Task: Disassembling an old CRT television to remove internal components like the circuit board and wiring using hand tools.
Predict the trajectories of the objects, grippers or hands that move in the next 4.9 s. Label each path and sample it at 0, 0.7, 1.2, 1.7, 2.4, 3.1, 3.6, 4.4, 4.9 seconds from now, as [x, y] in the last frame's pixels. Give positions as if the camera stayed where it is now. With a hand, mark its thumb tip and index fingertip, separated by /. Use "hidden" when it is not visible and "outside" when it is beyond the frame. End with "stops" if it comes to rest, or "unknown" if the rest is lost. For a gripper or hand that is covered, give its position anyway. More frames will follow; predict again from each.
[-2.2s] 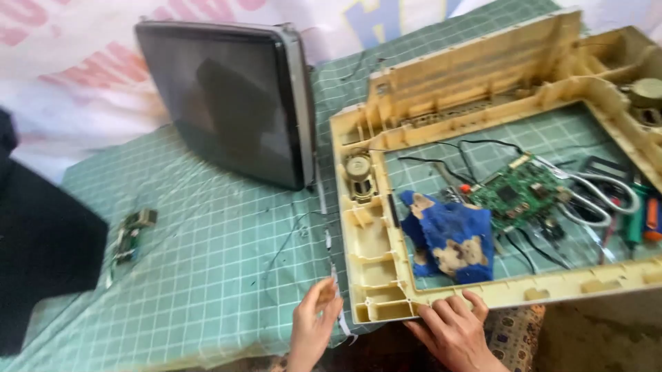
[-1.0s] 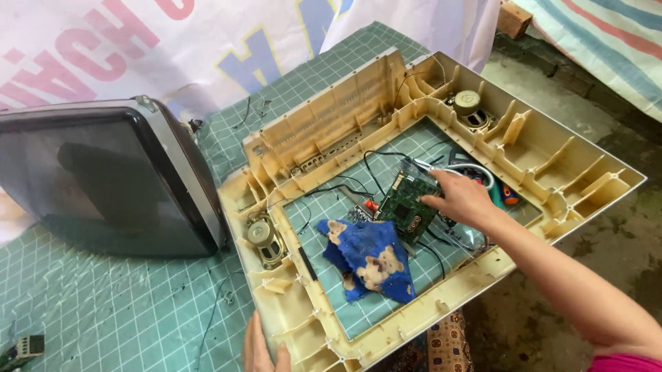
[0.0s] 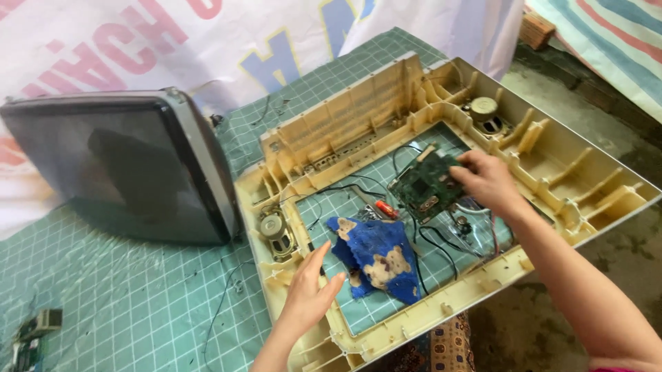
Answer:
green circuit board: [427, 184] [207, 292] [167, 334] stops
clear plastic bag with round part: [471, 222] [471, 222] [471, 222] [460, 219] [459, 200] [511, 192] [380, 246] [184, 357] outside
left hand: [341, 273]/[329, 241] [202, 310]/[204, 307] [181, 360]/[168, 348] unknown
right hand: [452, 169]/[451, 171] [406, 207]/[395, 193] [491, 195]/[499, 174] [466, 202]/[469, 209] [460, 180]/[461, 188] [525, 173]/[536, 187] [399, 228]/[415, 237] [230, 323]/[238, 311] [419, 200]/[422, 194]

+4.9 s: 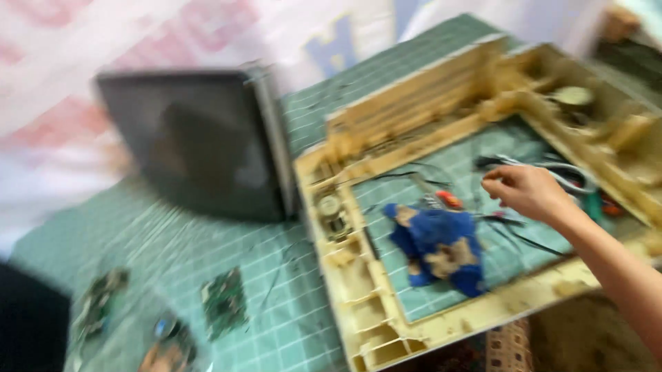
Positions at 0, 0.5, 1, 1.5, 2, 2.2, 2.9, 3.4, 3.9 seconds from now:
blue teddy bear cloth: [438, 247] [432, 245] [421, 218] [325, 229] [252, 252] [246, 257] stops
red-handled screwdriver: [449, 199] [449, 199] [449, 199] [449, 199] [449, 199] [449, 199] [441, 198] [441, 196] [465, 191]
left hand: [173, 343]/[153, 332] [168, 316]/[149, 311] [291, 275]/[262, 237] [311, 241]/[300, 214] [265, 249]/[234, 225] [322, 266]/[307, 233] [348, 291]/[340, 264] [342, 296]/[333, 271] [336, 299]/[327, 275]
right hand: [481, 187]/[482, 182] [445, 246]/[434, 213] [443, 208]/[430, 191] [383, 245]/[374, 204] [481, 183]/[482, 185] [467, 195]/[467, 203] [438, 196]/[458, 204] [448, 191]/[452, 192] [472, 201]/[458, 185]

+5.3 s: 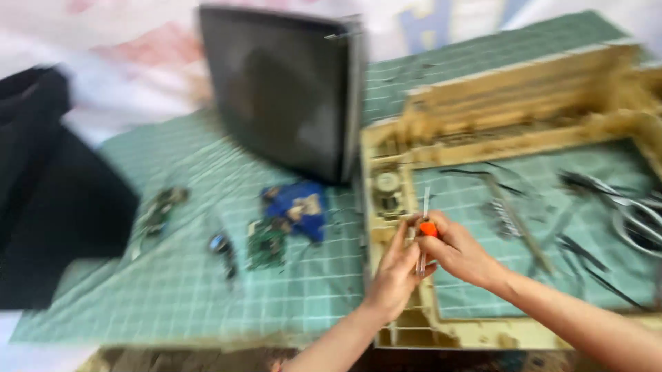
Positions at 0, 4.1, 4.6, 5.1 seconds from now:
green circuit board: [266, 244] [266, 244] [272, 240] [210, 281]
blue teddy bear cloth: [297, 209] [200, 225] stops
red-handled screwdriver: [426, 228] [167, 264] stops
left hand: [414, 245]/[411, 220] [258, 225]/[232, 218] [267, 231]/[250, 229] [199, 271]/[192, 273]

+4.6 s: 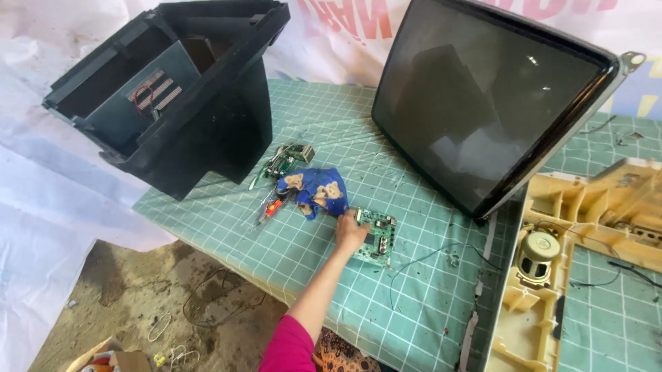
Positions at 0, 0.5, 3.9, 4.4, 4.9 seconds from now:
green circuit board: [372, 236] [300, 241] hidden hidden [317, 253]
left hand: [370, 225]/[354, 214] [294, 228]/[286, 226] unknown

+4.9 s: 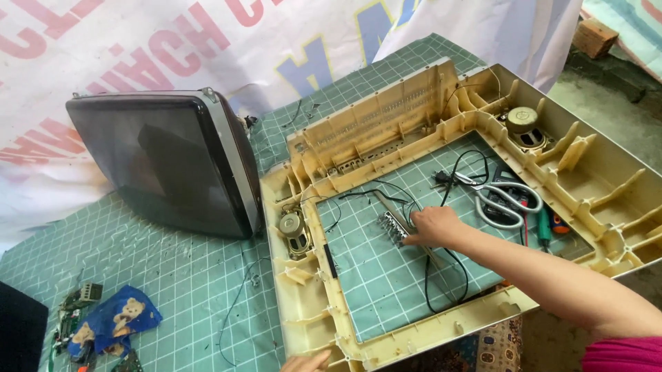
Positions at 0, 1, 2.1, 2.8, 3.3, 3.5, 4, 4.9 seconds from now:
long flat metal file: [405, 226] [386, 234] [166, 334] stops
silver button strip: [394, 227] [394, 232] [402, 228] [392, 226] [380, 221] [377, 226] [356, 239] [215, 281]
left hand: [340, 368]/[330, 370] [374, 224]/[370, 222] [173, 313]/[170, 313] [232, 292]/[223, 277] [289, 289]/[287, 271] [337, 255]/[324, 235] [358, 233]/[356, 227] [206, 280]/[210, 274]
right hand: [402, 243]/[422, 226] [399, 248]/[388, 232] [429, 247]/[419, 211] [404, 240]/[397, 222] [394, 221]/[381, 213] [397, 230]/[375, 215] [395, 232]/[383, 214] [434, 157]/[436, 155]

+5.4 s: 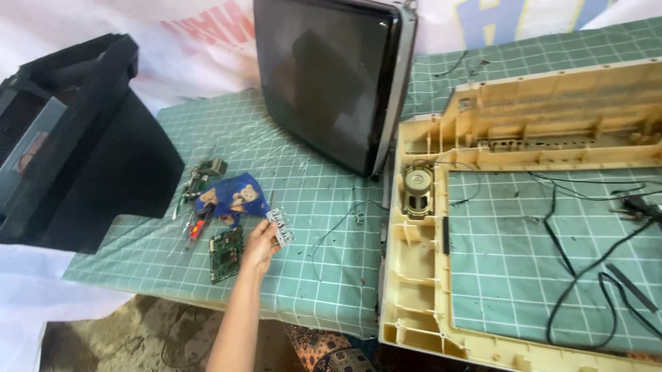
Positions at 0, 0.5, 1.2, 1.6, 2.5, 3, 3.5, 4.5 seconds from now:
silver button strip: [278, 227] [299, 225] [363, 223] [422, 246] [494, 290] [492, 273] stops
beige TV front frame: [543, 232] [543, 232] [543, 232] [655, 247] outside outside [646, 262] outside
thin gray wire: hidden [556, 217] [556, 217] [556, 217] [556, 217] [611, 229] [657, 194] [625, 235]
short black cable piece: [553, 227] [553, 227] [553, 227] [553, 227] [553, 227] [553, 227] [553, 227] [539, 204]
left hand: [276, 223]/[278, 218] [294, 220]/[296, 213] [357, 219]/[363, 212] [414, 245]/[420, 230] [454, 283]/[489, 282] [512, 257]/[507, 233] [496, 233]/[487, 249] [536, 219]/[531, 220]

